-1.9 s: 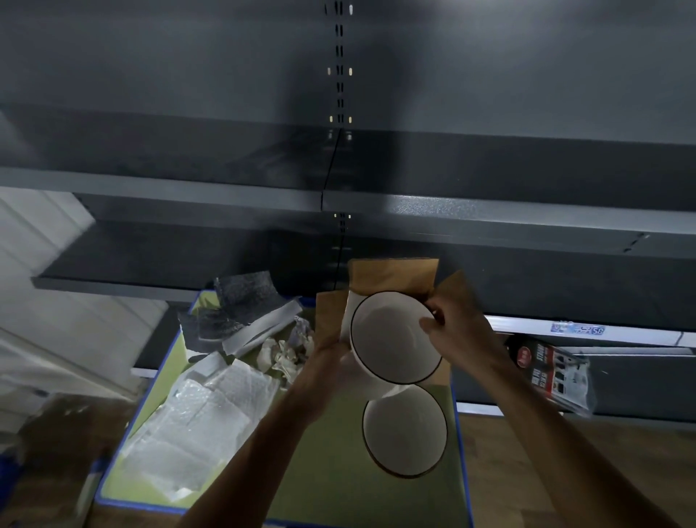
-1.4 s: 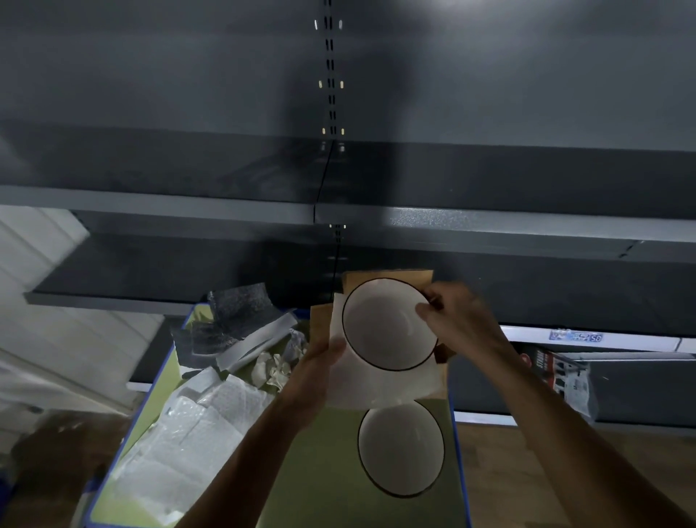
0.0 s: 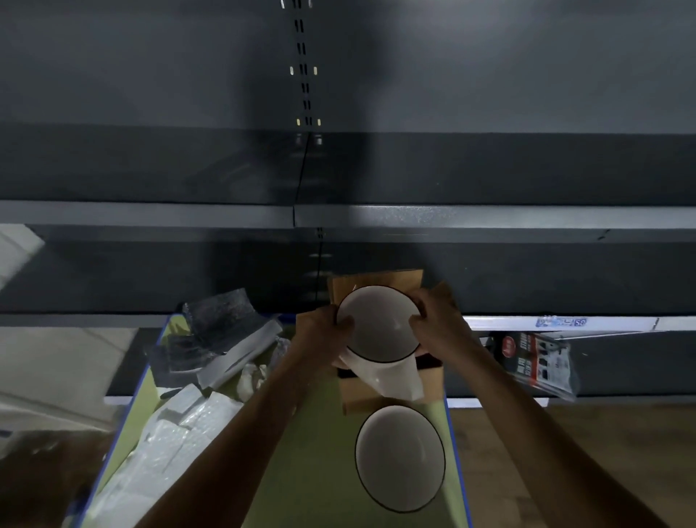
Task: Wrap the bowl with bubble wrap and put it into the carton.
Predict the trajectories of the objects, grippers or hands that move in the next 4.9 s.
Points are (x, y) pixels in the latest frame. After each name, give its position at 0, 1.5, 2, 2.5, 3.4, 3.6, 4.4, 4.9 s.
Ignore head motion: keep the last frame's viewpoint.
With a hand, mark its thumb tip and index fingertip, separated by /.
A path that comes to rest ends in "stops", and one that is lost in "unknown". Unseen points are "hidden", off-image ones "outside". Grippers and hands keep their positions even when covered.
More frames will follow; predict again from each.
white bowl with dark rim: (378, 323) (375, 343) (375, 343) (374, 341) (371, 353) stops
right hand: (412, 321)/(400, 298) (385, 345)/(380, 338) (385, 348)/(384, 346) (387, 346)/(392, 334) (397, 386)/(387, 360) (394, 390)/(384, 365) (328, 422)/(310, 402) (240, 456)/(233, 430)

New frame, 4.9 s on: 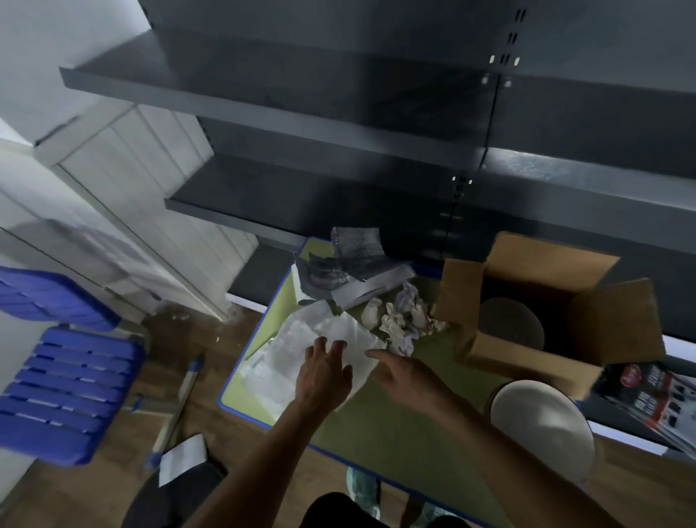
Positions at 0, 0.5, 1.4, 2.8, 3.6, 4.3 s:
white bowl with dark rim: (542, 430) (542, 430) (542, 430) (550, 380) (549, 331) (561, 311)
white bubble wrap sheet: (346, 354) (366, 374) (499, 380) (500, 392) (552, 383) (597, 366)
left hand: (351, 364)/(344, 337) (349, 346)/(329, 316) (457, 334)/(452, 294) (506, 335)/(530, 328) (521, 315)/(540, 301) (528, 286)/(543, 279)
right hand: (373, 373)/(367, 349) (392, 350)/(383, 344) (565, 386)/(562, 367) (595, 350)/(586, 330) (593, 311)/(595, 339) (604, 304)/(601, 298)

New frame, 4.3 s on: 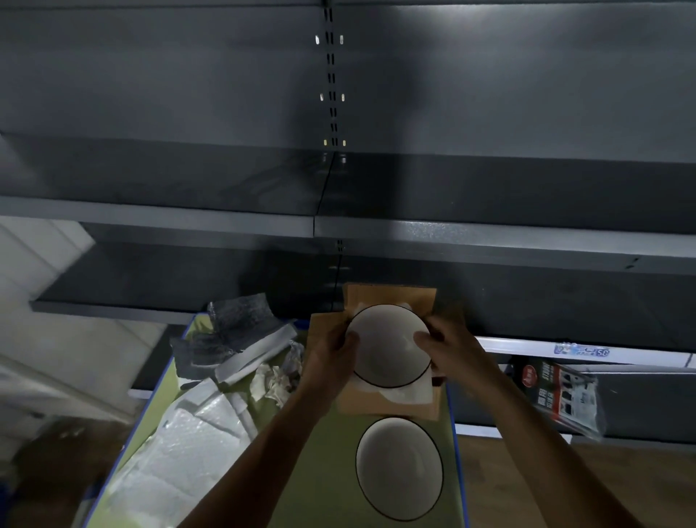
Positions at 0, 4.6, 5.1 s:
right hand: (414, 334)/(410, 329) (398, 370)/(402, 372) (393, 369)/(394, 366)

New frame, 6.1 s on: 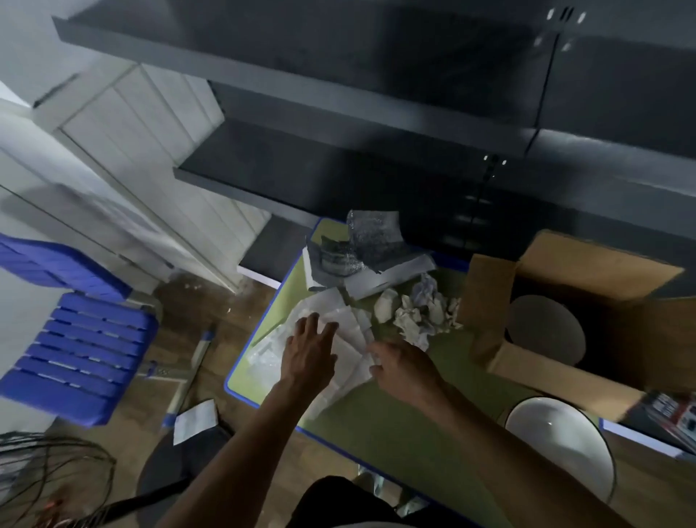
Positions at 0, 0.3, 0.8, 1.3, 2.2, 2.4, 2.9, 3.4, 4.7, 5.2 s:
white bowl with dark rim: (561, 449) (561, 449) (561, 449) (561, 449) (561, 449) (560, 457) (592, 467) (569, 388) (586, 336) (596, 316)
white bubble wrap sheet: (326, 365) (325, 364) (325, 384) (337, 387) (497, 391) (523, 406) (530, 402) (525, 419) (617, 408) (614, 366)
left hand: (335, 355)/(334, 320) (329, 343)/(335, 322) (342, 362)/(341, 336) (364, 336)/(352, 331) (459, 338)/(451, 343) (476, 344)/(463, 352) (475, 334)/(466, 346) (510, 324)/(528, 328) (570, 286)/(556, 285) (546, 274)/(553, 288)
right hand: (370, 363)/(368, 345) (352, 358)/(354, 341) (347, 364)/(360, 344) (366, 350)/(368, 340) (577, 422)/(580, 416) (590, 445)/(596, 426) (628, 448)/(624, 420) (614, 363)/(615, 343) (629, 320)/(616, 308) (642, 326)/(637, 307)

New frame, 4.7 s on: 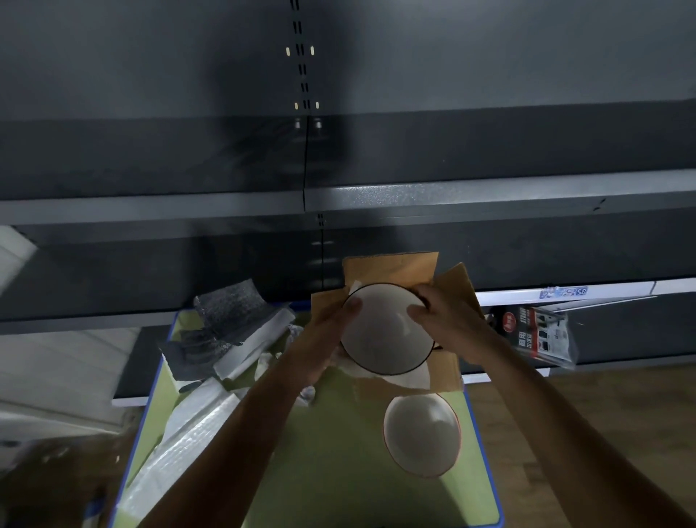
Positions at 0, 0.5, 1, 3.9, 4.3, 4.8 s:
white bowl with dark rim: (387, 329) (398, 308) (395, 320) (391, 323) stops
white bubble wrap sheet: (391, 378) (398, 348) hidden hidden hidden hidden
left hand: (359, 297)/(361, 298) (357, 291)/(364, 300) (383, 308)/(359, 299) (372, 341)/(372, 303) (388, 364)/(384, 335) (339, 436)/(325, 407)
right hand: (409, 304)/(402, 298) (427, 302)/(423, 289) (408, 310)/(414, 295) (404, 332)/(400, 303) (411, 357)/(404, 326) (356, 417)/(342, 385)

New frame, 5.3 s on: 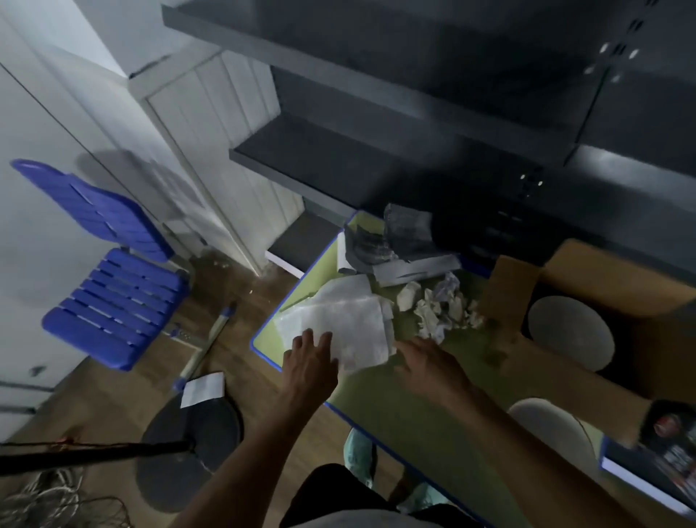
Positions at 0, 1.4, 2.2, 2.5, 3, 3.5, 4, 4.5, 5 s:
white bowl with orange rim: (552, 435) (552, 435) (552, 435) (552, 435) (552, 435) (552, 435) (552, 435) (552, 435) (551, 451)
white bubble wrap sheet: (343, 330) (429, 377) (447, 407) (448, 403) (432, 389) (412, 369) (449, 370) (499, 375) (509, 385)
white bubble wrap sheet: hidden (397, 374) (404, 354) (405, 350) (393, 339) (348, 331) (332, 319) stops
left hand: (338, 357)/(328, 327) (427, 349)/(414, 340) (396, 364)/(407, 356) (388, 379)/(401, 355) (375, 332)/(389, 313) (340, 299)/(350, 282) (444, 342)/(434, 337) (484, 337)/(471, 340) (493, 345)/(480, 338)
right hand: (396, 360)/(395, 340) (481, 373)/(464, 357) (497, 405)/(487, 387) (501, 398)/(491, 384) (478, 376)/(469, 365) (455, 352)/(446, 341) (501, 355)/(491, 342) (587, 456)/(578, 442) (581, 472)/(598, 457)

